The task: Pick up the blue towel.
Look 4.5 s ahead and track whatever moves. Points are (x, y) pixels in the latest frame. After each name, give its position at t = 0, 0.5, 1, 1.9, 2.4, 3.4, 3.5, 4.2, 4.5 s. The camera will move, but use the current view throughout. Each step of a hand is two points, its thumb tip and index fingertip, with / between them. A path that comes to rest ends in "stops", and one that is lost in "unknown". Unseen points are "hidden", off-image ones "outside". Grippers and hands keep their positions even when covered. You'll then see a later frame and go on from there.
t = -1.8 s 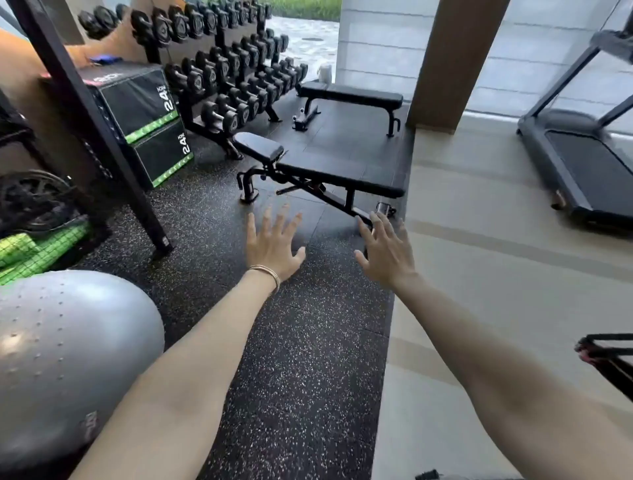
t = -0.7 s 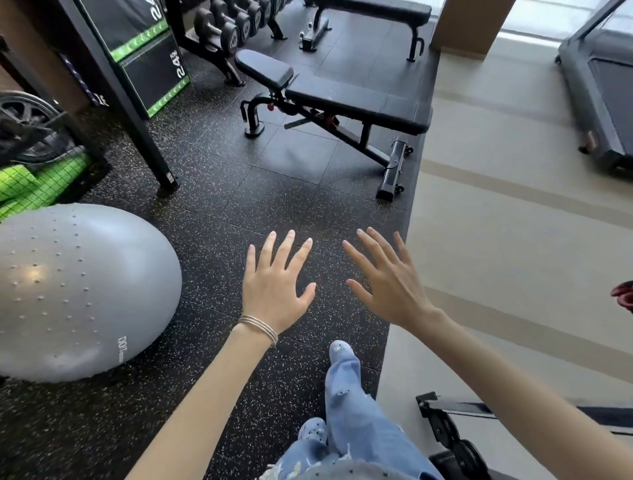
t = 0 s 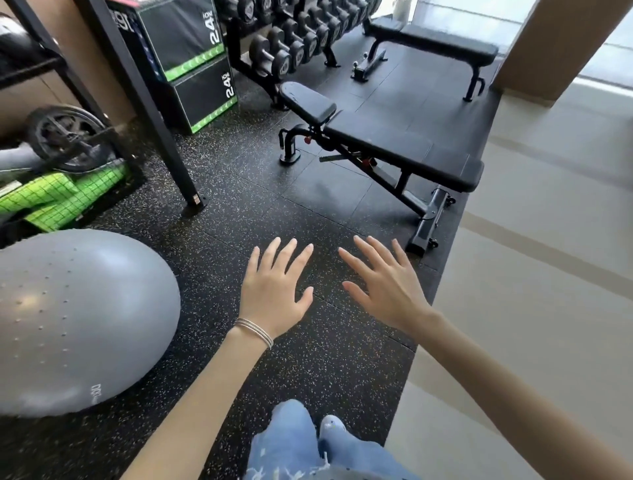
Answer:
left hand: (309, 286)/(307, 244) (264, 191)/(264, 162) (240, 149)/(240, 128) (253, 69)/(251, 56) (232, 38)/(232, 26) (225, 8)/outside (223, 7)/outside outside outside
right hand: (344, 281)/(342, 247) (293, 191)/(294, 170) (265, 145)/(267, 129) (271, 69)/(270, 60) (245, 41)/(246, 32) (235, 7)/(232, 1) (233, 7)/(229, 1) outside outside

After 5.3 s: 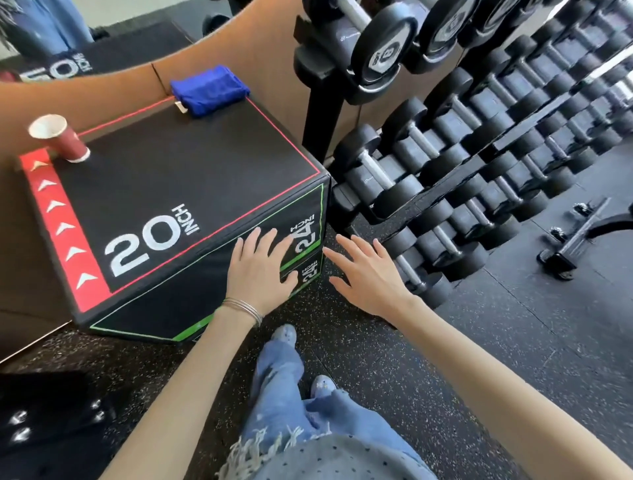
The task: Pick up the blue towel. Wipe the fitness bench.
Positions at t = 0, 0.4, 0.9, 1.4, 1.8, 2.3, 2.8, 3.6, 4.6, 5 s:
blue towel: (210, 90) (210, 90) (210, 90) (210, 90) (211, 90) (217, 101) (237, 149) (245, 172) (244, 186) (294, 220)
left hand: (295, 268)/(289, 230) (264, 199)/(258, 169) (221, 152)/(212, 128) (217, 135)/(206, 115) (210, 135)/(199, 116) (210, 153)/(200, 134) (205, 176)/(205, 154) (193, 183)/(201, 159) (184, 203)/(200, 179) (241, 213)/(261, 191)
right hand: (329, 275)/(324, 244) (299, 205)/(294, 179) (252, 144)/(245, 125) (229, 107)/(216, 90) (225, 107)/(209, 97) (229, 113)/(218, 112) (254, 171)/(237, 165) (220, 184)/(231, 168) (230, 202)/(235, 187) (285, 225)/(294, 216)

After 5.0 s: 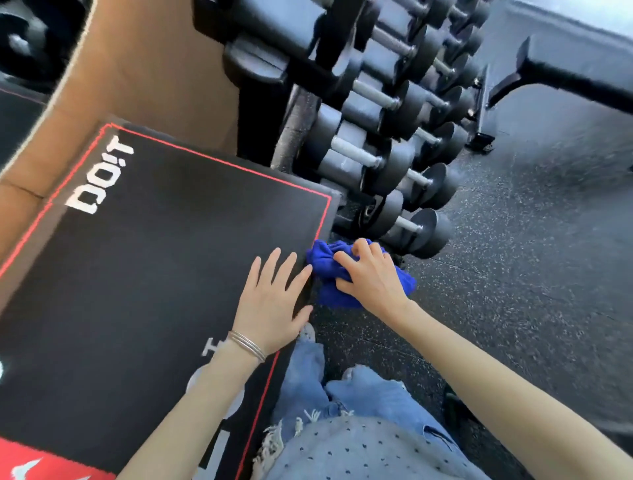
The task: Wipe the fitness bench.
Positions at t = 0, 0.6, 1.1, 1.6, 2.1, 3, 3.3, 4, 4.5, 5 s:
blue towel: (354, 274) (586, 462) outside outside (607, 442) outside outside outside outside outside
left hand: (304, 311)/(303, 270) (524, 434)/(542, 395) outside outside (585, 419)/(599, 407) (593, 431)/(605, 416) (607, 441)/(620, 423) (618, 453)/(624, 424) (608, 450)/(619, 425) (599, 444)/(617, 424)
right hand: (348, 286)/(349, 269) (554, 434)/(565, 426) outside outside (578, 427)/(585, 425) (622, 429)/(623, 428) outside outside outside outside

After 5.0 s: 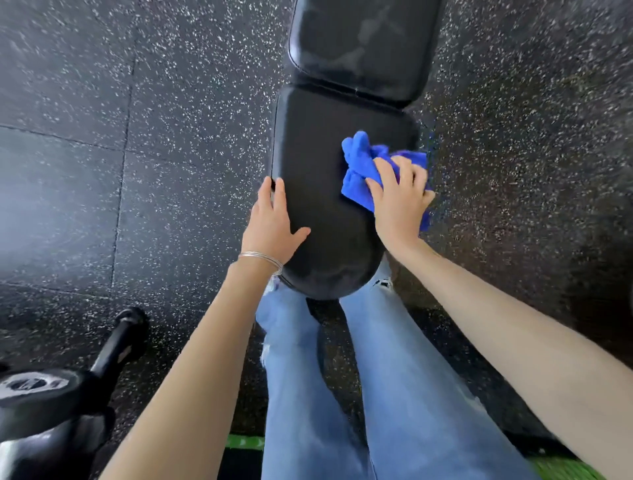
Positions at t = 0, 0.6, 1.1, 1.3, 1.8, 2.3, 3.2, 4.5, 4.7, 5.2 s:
blue towel: (382, 178) (383, 181) (311, 281) (322, 283) (337, 272) (305, 122) (373, 94) (355, 219) (352, 237) (328, 259)
left hand: (306, 225)/(275, 176) (295, 236)/(283, 183) (264, 237)/(277, 194) (267, 240)/(277, 201) (269, 230)/(266, 188) (281, 230)/(270, 187) (310, 185)/(272, 149) (309, 279)/(266, 250) (303, 291)/(265, 257) (281, 304)/(254, 275)
right hand: (370, 182)/(379, 166) (379, 179)/(385, 166) (291, 294)/(290, 277) (325, 297)/(304, 291) (337, 272)/(315, 269) (293, 122)/(285, 109) (376, 96)/(374, 83) (350, 232)/(347, 213) (350, 244)/(343, 230) (322, 272)/(316, 251)

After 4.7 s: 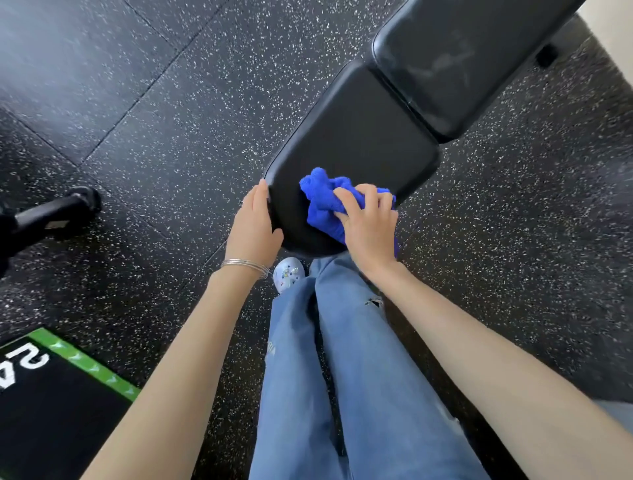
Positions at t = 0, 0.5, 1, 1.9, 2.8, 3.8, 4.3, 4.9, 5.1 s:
blue towel: (343, 207) (313, 210) (369, 169) (419, 102) (422, 54) (400, 28) (434, 29) (445, 50) (486, 12)
left hand: (273, 228)/(260, 178) (247, 228)/(240, 189) (288, 184)/(274, 154) (346, 108)/(314, 91) (381, 76)/(360, 63) (380, 81)/(358, 59) (380, 82)/(358, 59) (382, 86)/(366, 51) (387, 76)/(370, 38)
right hand: (338, 212)/(338, 198) (301, 218)/(307, 198) (373, 169)/(376, 154) (426, 100)/(423, 86) (401, 63)/(400, 60) (390, 37)/(386, 26) (428, 35)/(433, 19) (462, 61)/(447, 40) (491, 10)/outside

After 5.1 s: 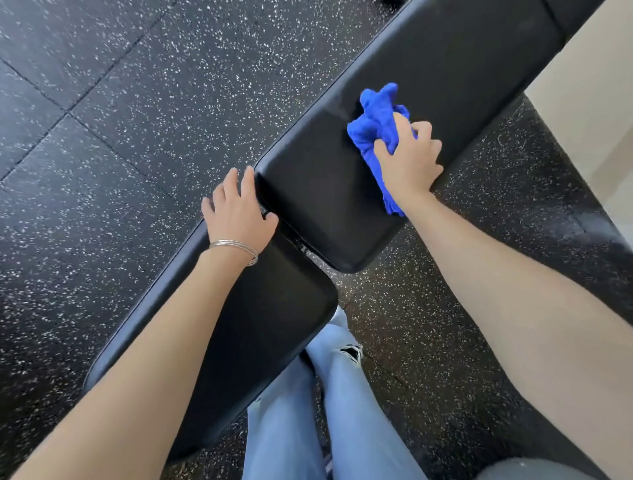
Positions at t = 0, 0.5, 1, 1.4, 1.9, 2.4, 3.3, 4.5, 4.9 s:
blue towel: (382, 140) (332, 240) (326, 159) (352, 94) (354, 83) (437, 28) (491, 96) (490, 73) (533, 3)
left hand: (269, 212)/(246, 167) (269, 205)/(255, 157) (274, 205)/(257, 158) (290, 186)/(266, 145) (307, 167)/(274, 127) (322, 151)/(288, 114) (380, 111)/(344, 60) (424, 68)/(386, 17) (427, 67)/(387, 16)
right hand: (386, 141)/(394, 116) (336, 272)/(331, 237) (315, 174)/(321, 141) (358, 101)/(345, 83) (349, 97)/(348, 73) (445, 26)/(443, 7) (493, 101)/(503, 82) (512, 90)/(500, 69) (520, 20)/outside

